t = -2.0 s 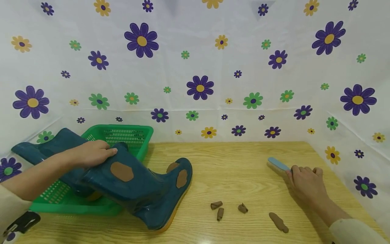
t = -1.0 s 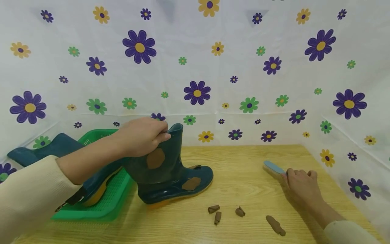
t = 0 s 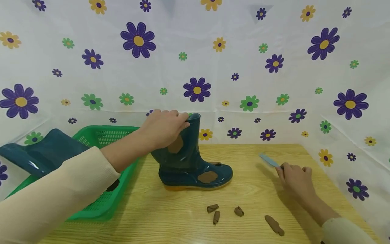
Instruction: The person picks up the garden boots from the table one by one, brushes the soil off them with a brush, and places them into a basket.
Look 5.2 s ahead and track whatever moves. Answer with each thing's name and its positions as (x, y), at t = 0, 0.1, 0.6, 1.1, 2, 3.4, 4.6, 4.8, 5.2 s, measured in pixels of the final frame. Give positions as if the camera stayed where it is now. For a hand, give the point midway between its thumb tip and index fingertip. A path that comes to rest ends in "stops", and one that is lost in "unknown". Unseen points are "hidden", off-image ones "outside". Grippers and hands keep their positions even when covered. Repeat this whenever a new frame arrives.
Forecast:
dark teal rubber boot: (186, 159) (185, 159) (185, 162) (195, 182) (192, 183) (196, 183) stops
light blue brush: (271, 161) (259, 158) (216, 157) (218, 163) (225, 165) (232, 166) (239, 173) (232, 158) (227, 169)
small brown soil clump: (216, 163) (216, 163) (216, 164) hidden hidden (223, 172) stops
flat brown soil patch: (208, 177) (207, 177) (207, 177) (209, 181) (208, 180) (212, 183) stops
left hand: (180, 125) (179, 125) (173, 134) (178, 195) (176, 202) (179, 199) (180, 196) (180, 198) (180, 194)
right hand: (267, 168) (256, 164) (216, 156) (218, 164) (225, 165) (232, 166) (239, 167) (232, 159) (233, 170)

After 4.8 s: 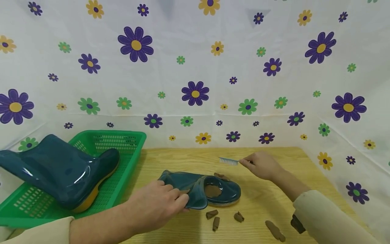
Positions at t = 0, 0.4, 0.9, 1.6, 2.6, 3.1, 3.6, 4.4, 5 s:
light blue brush: (231, 161) (226, 173) (227, 176) (224, 179) (235, 182) (235, 181) (230, 184) (243, 188) (245, 190)
small brown soil clump: (222, 177) (223, 179) hidden hidden hidden (227, 185) hidden hidden (233, 190)
left hand: (178, 204) (179, 200) (179, 197) (180, 190) (179, 187) (179, 186) (180, 186) (175, 174) (176, 172)
right hand: (231, 163) (232, 174) (227, 177) (227, 183) (236, 184) (234, 181) (230, 184) (243, 189) (245, 191)

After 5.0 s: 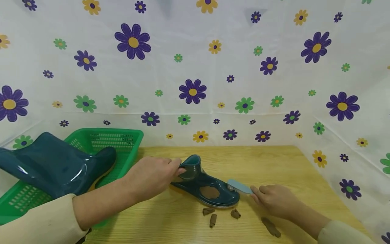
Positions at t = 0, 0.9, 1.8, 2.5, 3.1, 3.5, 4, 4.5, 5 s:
dark teal rubber boot: (199, 182) (191, 173) (177, 167) (169, 168) (167, 168) (167, 169) stops
light blue brush: (242, 187) (243, 188) (246, 181) (225, 180) (212, 180) (196, 188) (200, 183) (197, 183) (206, 180)
small brown soil clump: (230, 187) (233, 191) (226, 195) stops
flat brown soil patch: (210, 192) (209, 193) (200, 185) (199, 182) (192, 183) hidden hidden hidden hidden
left hand: (173, 170) (169, 148) (165, 140) (153, 132) (151, 134) (148, 133) (141, 135) (139, 137) (139, 138)
right hand: (241, 189) (244, 186) (246, 181) (226, 177) (212, 175) (197, 179) (202, 175) (199, 175) (206, 174)

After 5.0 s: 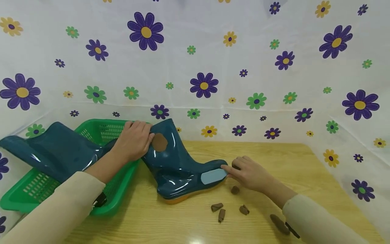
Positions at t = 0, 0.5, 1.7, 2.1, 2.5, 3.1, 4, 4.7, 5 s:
dark teal rubber boot: (174, 165) (175, 165) (177, 166) (174, 168) (174, 168) (174, 168) (176, 173) stops
light blue brush: (216, 176) (217, 178) (211, 183) (209, 181) (213, 178) (211, 179) (210, 181) (214, 176) (216, 178)
left hand: (149, 132) (150, 130) (153, 127) (143, 140) (144, 143) (145, 144) (144, 147) stops

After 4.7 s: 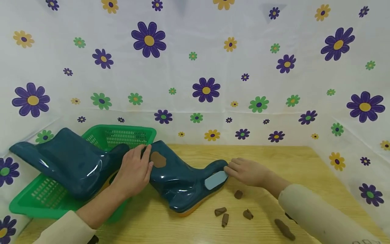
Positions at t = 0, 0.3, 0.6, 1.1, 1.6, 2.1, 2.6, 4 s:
light blue brush: (218, 179) (220, 182) (225, 173) (225, 175) (220, 181) (227, 167) (222, 172) (199, 158)
flat brown soil patch: hidden (213, 177) (212, 179) (210, 182) (211, 177) (224, 203) stops
left hand: (148, 153) (148, 152) (148, 153) (149, 153) (149, 153) (149, 153) (147, 153) (162, 142)
right hand: (219, 170) (221, 171) (225, 167) (225, 167) (221, 170) (229, 162) (223, 166) (203, 157)

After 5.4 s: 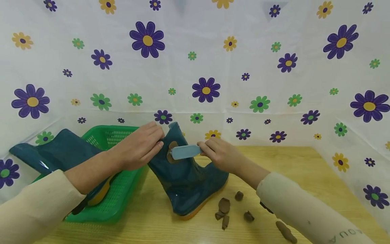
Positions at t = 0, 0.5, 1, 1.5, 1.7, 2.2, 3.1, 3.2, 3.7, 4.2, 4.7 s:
light blue brush: (188, 152) (189, 154) (190, 153) (190, 154) (188, 142) (190, 156) (183, 141) (182, 153) (186, 141) (193, 154) (196, 165)
right hand: (192, 149) (193, 151) (196, 151) (194, 156) (191, 153) (193, 161) (189, 152) (187, 159) (190, 151) (197, 159) (201, 166)

